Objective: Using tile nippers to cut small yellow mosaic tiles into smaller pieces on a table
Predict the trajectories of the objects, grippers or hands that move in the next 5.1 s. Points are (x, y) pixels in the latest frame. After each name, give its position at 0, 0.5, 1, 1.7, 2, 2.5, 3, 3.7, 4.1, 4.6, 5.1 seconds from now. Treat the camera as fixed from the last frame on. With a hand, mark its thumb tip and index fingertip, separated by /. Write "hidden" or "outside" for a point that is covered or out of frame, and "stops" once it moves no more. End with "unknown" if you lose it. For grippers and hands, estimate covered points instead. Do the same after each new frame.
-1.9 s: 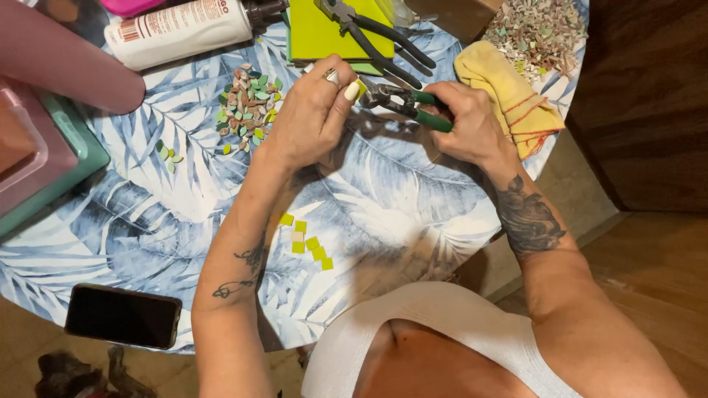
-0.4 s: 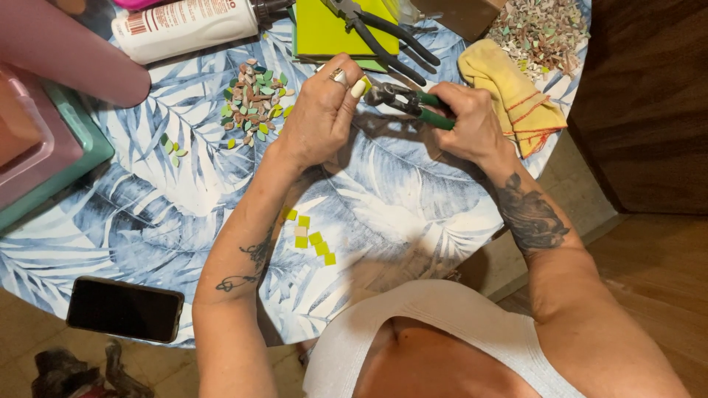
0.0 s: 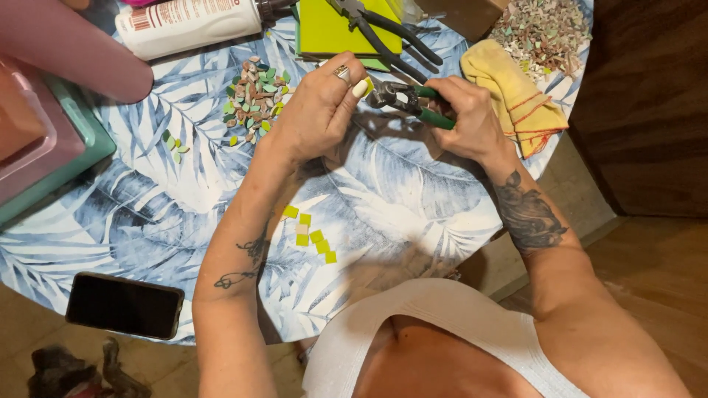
right hand: (429, 110)/(423, 92) (424, 117)/(426, 88) (439, 106)/(429, 95) (439, 106)/(432, 92) (438, 106)/(435, 102) (431, 107)/(435, 105) (435, 110)/(427, 93) (432, 115)/(428, 88) (436, 103)/(433, 102) (434, 110)/(426, 92) (434, 109)/(428, 98)

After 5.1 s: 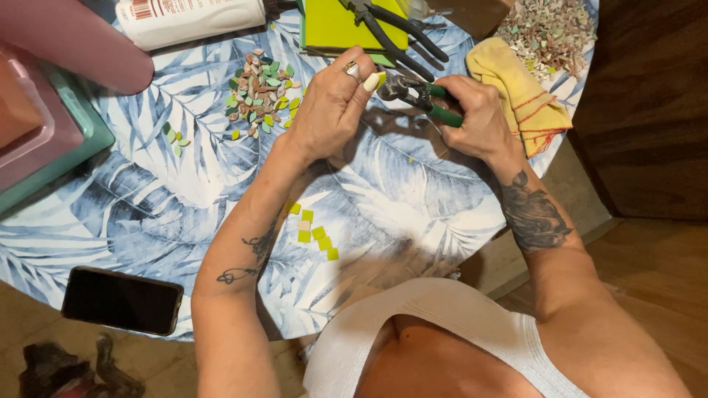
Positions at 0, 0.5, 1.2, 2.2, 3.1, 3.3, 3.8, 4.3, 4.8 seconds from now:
small yellow-green mosaic tile: (381, 78) (379, 83) (380, 88) (375, 91) (377, 93) (376, 92) (376, 91) (377, 84) (379, 86)
left hand: (373, 76)/(365, 91) (371, 80)/(360, 94) (373, 88)/(364, 96) (369, 89)/(356, 97) (369, 91)/(357, 98) (368, 90)/(358, 98) (369, 88)/(357, 99) stops

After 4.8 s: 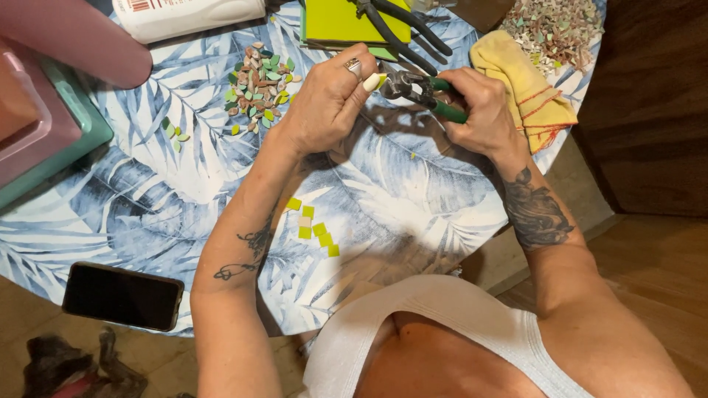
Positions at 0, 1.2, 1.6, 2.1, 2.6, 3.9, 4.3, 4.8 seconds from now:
green-handled tile nippers: (426, 92) (426, 90) (427, 87) (418, 97) (415, 103) (418, 99) stops
small yellow-green mosaic tile: (382, 81) (380, 86) (373, 78) (370, 86) (368, 97) (375, 87) stops
left hand: (373, 78)/(362, 91) (372, 85)/(364, 96) (370, 80)/(356, 90) (365, 77)/(354, 88) (356, 94)/(347, 93) (368, 81)/(358, 88) (370, 83)/(366, 87) (370, 77)/(358, 88)

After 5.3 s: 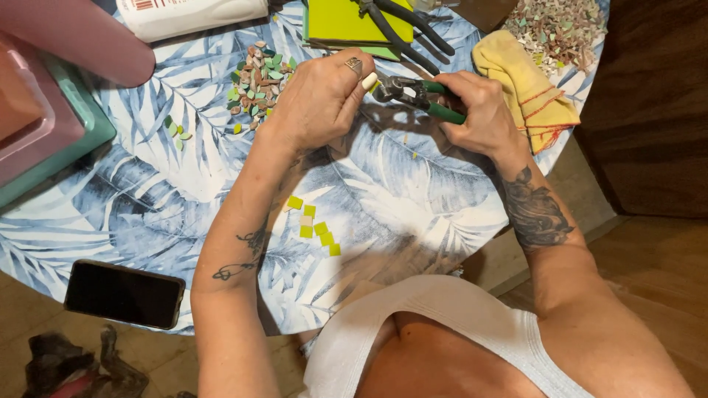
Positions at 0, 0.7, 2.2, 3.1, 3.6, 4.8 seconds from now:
left hand: (363, 83)/(359, 84) (374, 73)/(369, 81) (368, 82)/(365, 83) (376, 74)/(370, 83) stops

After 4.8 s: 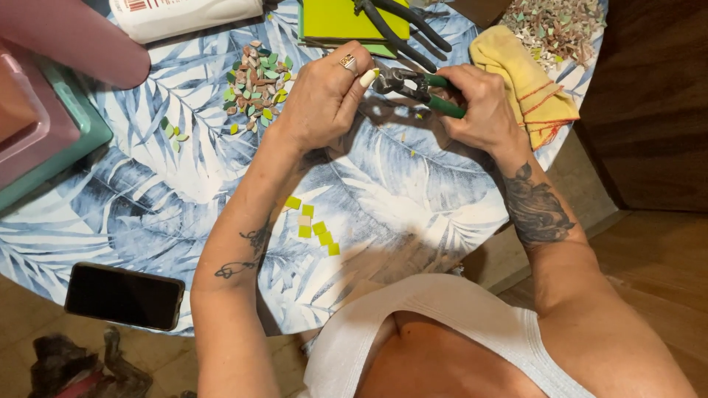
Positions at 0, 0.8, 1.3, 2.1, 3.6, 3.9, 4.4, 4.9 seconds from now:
green-handled tile nippers: (420, 87) (422, 86) (424, 90) (422, 90) (430, 69) (434, 63) (453, 66) (458, 85)
small yellow-green mosaic tile: (376, 73) (374, 75) (376, 80) (375, 83) (380, 66) (385, 72) (387, 85) (409, 109)
left hand: (368, 73)/(363, 80) (361, 81)/(361, 79) (363, 82)/(359, 86) (359, 87)/(349, 90) (372, 71)/(371, 82) (379, 79)/(376, 86) (378, 91)/(377, 98) (397, 114)/(391, 122)
right hand: (440, 97)/(435, 81) (439, 101)/(436, 74) (445, 91)/(441, 92) (440, 98)/(435, 84) (447, 91)/(442, 79) (451, 91)/(445, 74) (441, 90)/(440, 83) (414, 113)/(426, 96)

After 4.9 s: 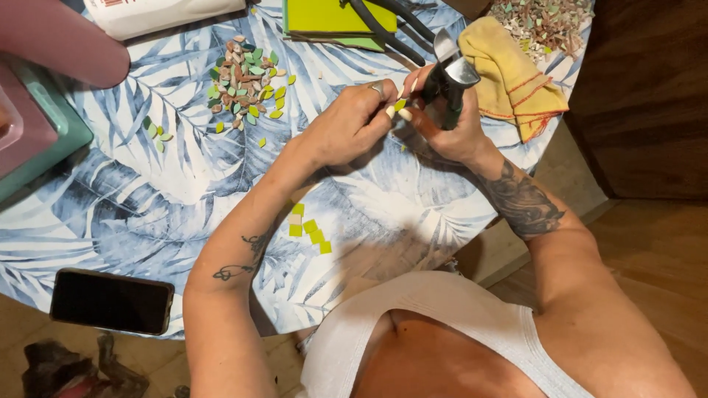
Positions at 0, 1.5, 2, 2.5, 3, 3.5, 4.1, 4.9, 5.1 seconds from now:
green-handled tile nippers: (448, 80) (424, 66) (414, 75) (410, 83) stops
small yellow-green mosaic tile: (399, 105) (372, 76) (359, 67) (361, 71) (362, 72) (358, 73) hidden hidden hidden
left hand: (387, 110)/(381, 118) (365, 70)/(368, 85) (355, 56)/(341, 73) (357, 59)/(350, 72) stops
right hand: (405, 109)/(416, 91) (436, 91)/(425, 74) (429, 94)/(428, 66) (431, 101)/(419, 73) (436, 94)/(424, 86) (425, 93)/(419, 83) (434, 95)/(422, 87) (434, 95)/(425, 92) (429, 95)/(420, 83)

